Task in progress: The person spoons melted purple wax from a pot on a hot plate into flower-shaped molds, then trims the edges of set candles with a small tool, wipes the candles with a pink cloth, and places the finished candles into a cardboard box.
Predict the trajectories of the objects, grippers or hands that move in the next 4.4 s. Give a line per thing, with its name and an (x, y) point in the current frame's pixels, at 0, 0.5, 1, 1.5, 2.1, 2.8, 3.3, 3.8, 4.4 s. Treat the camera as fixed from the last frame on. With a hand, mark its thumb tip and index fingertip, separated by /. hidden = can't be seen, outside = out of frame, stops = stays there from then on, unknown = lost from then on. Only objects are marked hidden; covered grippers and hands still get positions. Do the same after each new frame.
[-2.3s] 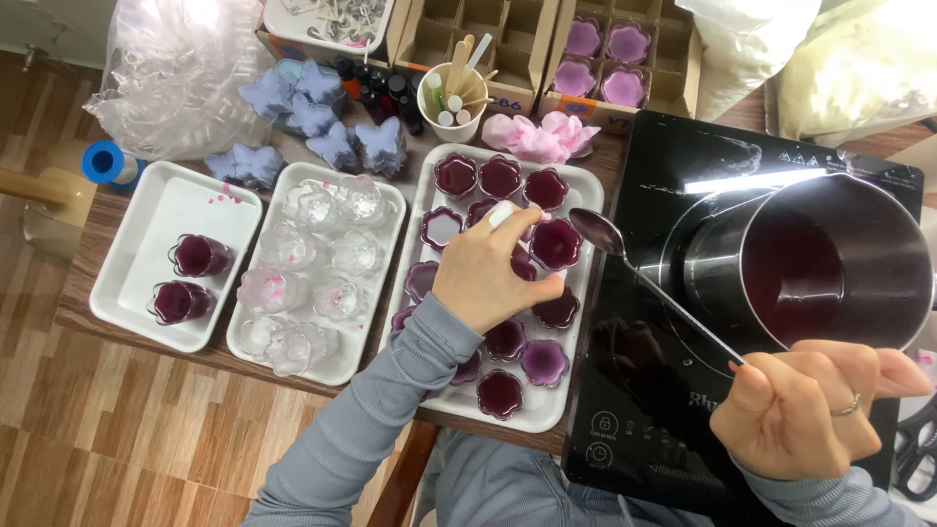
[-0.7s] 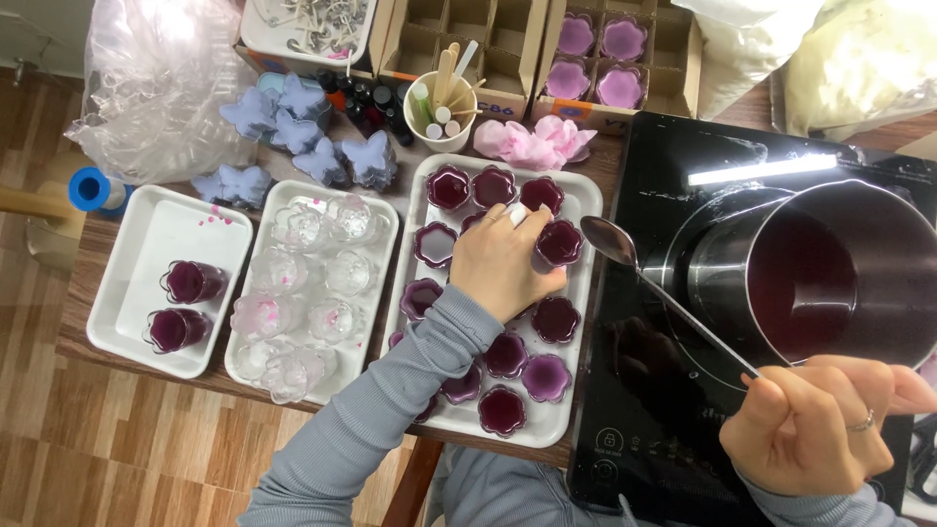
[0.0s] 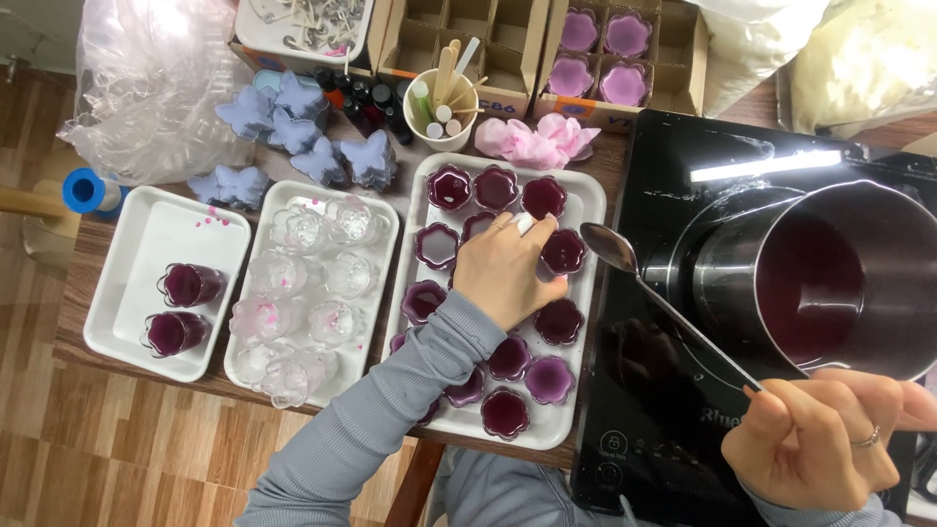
metal spoon: (653, 294) (647, 293) (639, 292) (616, 292) (612, 308) (553, 426) (557, 448) (515, 388) (501, 382)
small pink-stained tissue: hidden hidden hidden (514, 260) (506, 304) (591, 471) (546, 438) (496, 386) (477, 380)
left hand: (559, 275)/(552, 224) (557, 276)/(543, 239) (556, 276)/(532, 222) (512, 285)/(502, 261) (515, 339)/(498, 304) (593, 489)/(590, 470) (535, 436)/(531, 423) (503, 396)/(484, 382) (485, 389)/(469, 377)
right hand: (771, 383)/(763, 402) (752, 375)/(750, 398) (738, 372)/(742, 389) (689, 358)/(695, 364) (689, 371)/(697, 379) (628, 484)/(655, 493) (557, 491)/(579, 461) (557, 405)/(562, 351) (554, 400)/(563, 357)

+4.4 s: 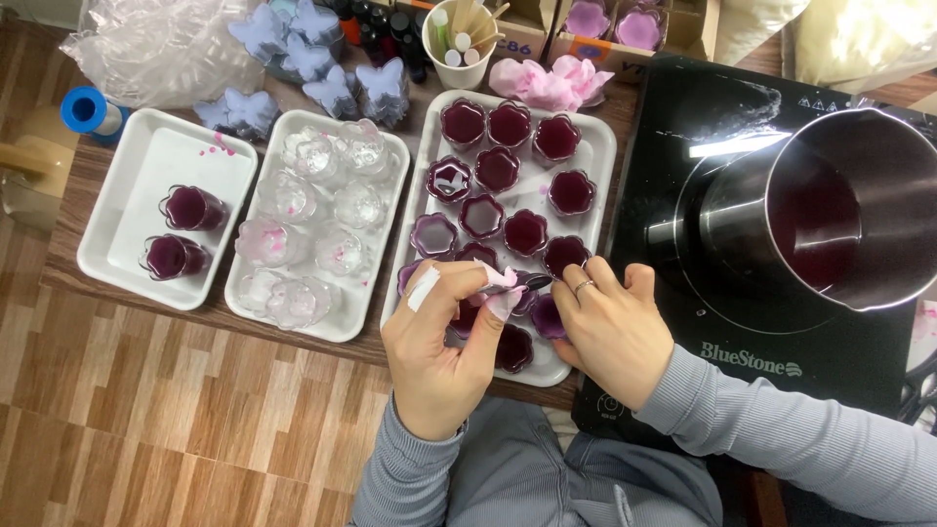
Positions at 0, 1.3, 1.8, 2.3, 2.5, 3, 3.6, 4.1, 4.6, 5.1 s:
metal spoon: (524, 283) (539, 70) outside outside outside outside outside outside outside (521, 54)
light purple flower candle cup: (549, 315) (635, 114) outside outside outside outside hidden hidden hidden outside
small pink-stained tissue: (501, 281) (531, 100) outside outside outside outside outside outside outside hidden
left hand: (507, 291)/(494, 276) (521, 100)/(515, 68) outside outside outside outside outside outside outside (515, 111)/(523, 42)
right hand: (558, 339)/(568, 296) (618, 152)/(680, 111) outside outside outside outside outside outside outside (557, 156)/(554, 94)

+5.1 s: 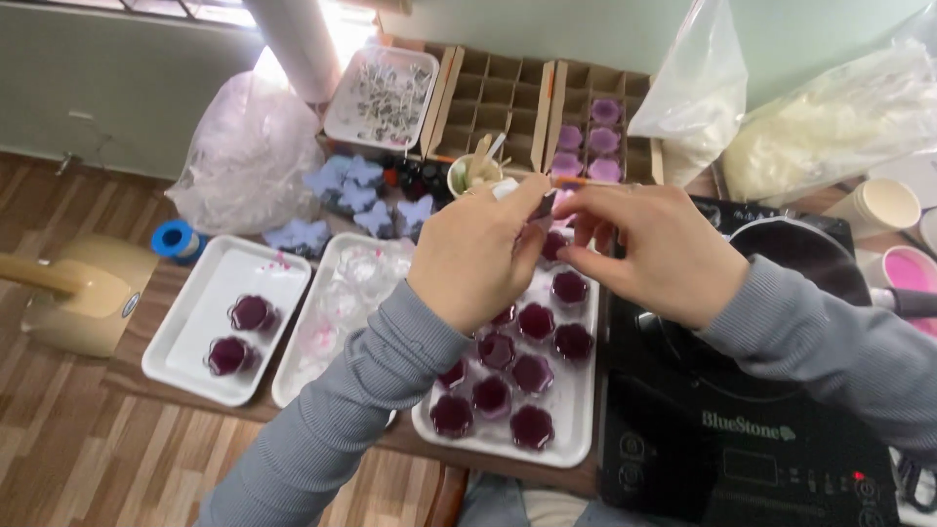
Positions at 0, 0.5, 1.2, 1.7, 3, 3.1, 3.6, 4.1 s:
metal spoon: (538, 192) (555, 345) (439, 344) (416, 321) (412, 312) stops
small pink-stained tissue: hidden hidden (435, 360) (418, 331) (413, 320) stops
left hand: (542, 226)/(547, 189) (536, 363)/(547, 336) (432, 365)/(424, 346) (417, 328)/(404, 321) (415, 317)/(402, 308) stops
right hand: (567, 254)/(561, 216) (573, 375)/(570, 348) (500, 328)/(495, 304) (484, 340)/(472, 293) (478, 340)/(475, 293) (481, 340)/(467, 294) (482, 342)/(467, 303) (482, 343)/(467, 295)

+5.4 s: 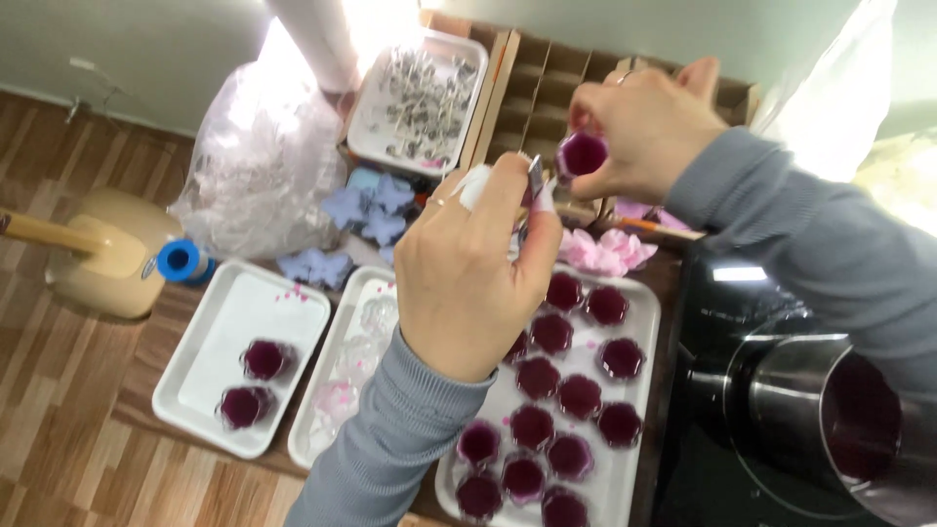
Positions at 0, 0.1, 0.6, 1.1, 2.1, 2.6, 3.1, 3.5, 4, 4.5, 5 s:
metal spoon: (534, 179) (536, 168) (552, 111) (562, 82) (534, 91) (541, 144) (542, 387) (467, 482) (435, 477) (428, 471) (430, 449)
purple flower candle cup: (583, 154) (571, 147) (548, 110) (547, 118) (545, 133) (550, 140) stops
small pink-stained tissue: (543, 198) (544, 184) (558, 126) (565, 100) (539, 107) (547, 167) (539, 416) (470, 498) (442, 492) (433, 486) (437, 463)
left hand: (538, 203)/(525, 177) (542, 186)/(529, 163) (556, 130)/(542, 105) (563, 103)/(550, 86) (539, 109)/(524, 92) (542, 169)/(528, 147) (534, 418)/(523, 403) (468, 488)/(451, 482) (440, 490)/(423, 477) (433, 474)/(416, 469) (437, 453)/(421, 447)
right hand: (578, 192)/(587, 135) (568, 182)/(579, 129) (548, 138)/(559, 97) (555, 124)/(558, 106) (548, 151)/(563, 107) (568, 155)/(574, 136) (550, 340)/(565, 328) (520, 452)/(509, 414) (493, 450)/(489, 427) (488, 443)/(492, 419) (497, 428)/(497, 397)

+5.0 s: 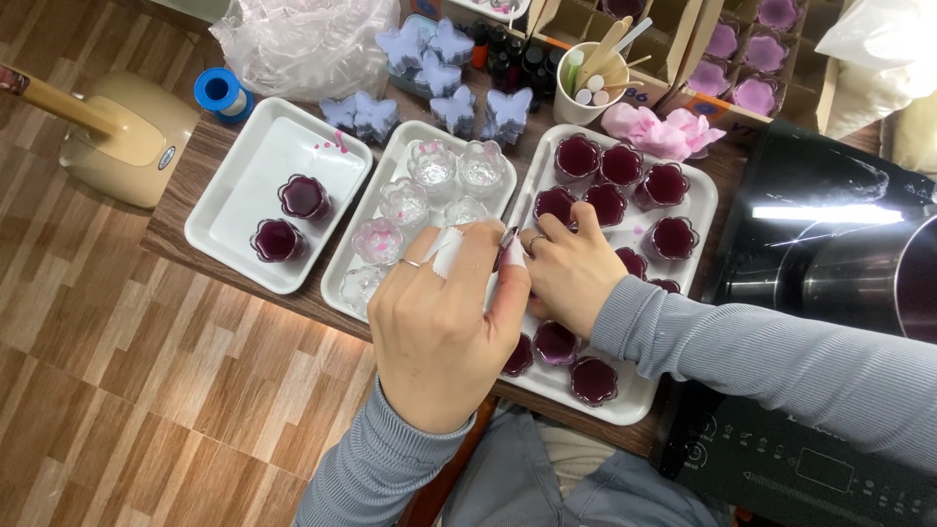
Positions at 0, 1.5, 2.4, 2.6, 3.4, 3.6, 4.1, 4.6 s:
metal spoon: (508, 239) (492, 209) (541, 196) (544, 195) (613, 160) (626, 156) (722, 205) hidden
crumpled pink cloth: (679, 135) (679, 135) (646, 127) (659, 126) (653, 134) (657, 125) (720, 83) (803, 117)
small pink-stained tissue: (514, 253) (496, 221) (541, 207) (535, 203) (602, 163) (616, 156) (708, 216) (793, 262)
left hand: (513, 245)/(499, 233) (494, 222)/(481, 199) (541, 206)/(527, 188) (541, 202)/(524, 186) (603, 160)/(592, 147) (616, 154)/(614, 118) (701, 219)/(707, 181) (765, 300)/(799, 265)
right hand: (535, 303)/(538, 272) (600, 235)/(598, 199) (675, 132)/(673, 136) (684, 122)/(682, 124) (687, 152)/(685, 148) (688, 144)/(692, 127) (790, 163)/(779, 122) (765, 218)/(778, 175)

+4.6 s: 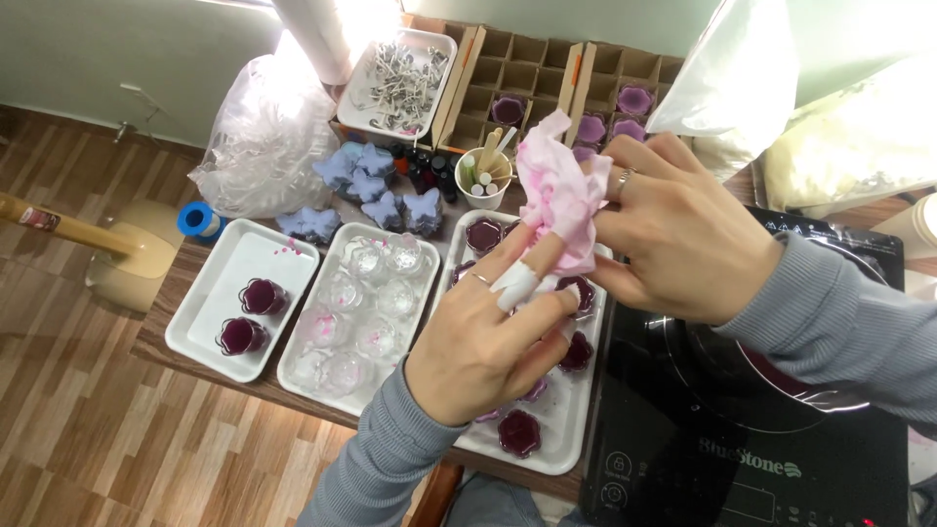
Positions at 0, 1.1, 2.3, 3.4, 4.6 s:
metal spoon: hidden hidden (756, 331) (819, 375) (821, 332)
crumpled pink cloth: (562, 190) (545, 220) (767, 240) outside outside
small pink-stained tissue: (571, 294) hidden (744, 346) (831, 373) (785, 401)
left hand: (565, 326)/(567, 296) (559, 325)/(560, 298) (741, 333)/(755, 310) (806, 383)/(815, 372) (766, 398)/(787, 378)
right hand: (572, 263)/(577, 230) (554, 253)/(599, 219) (691, 251)/(728, 223) outside outside

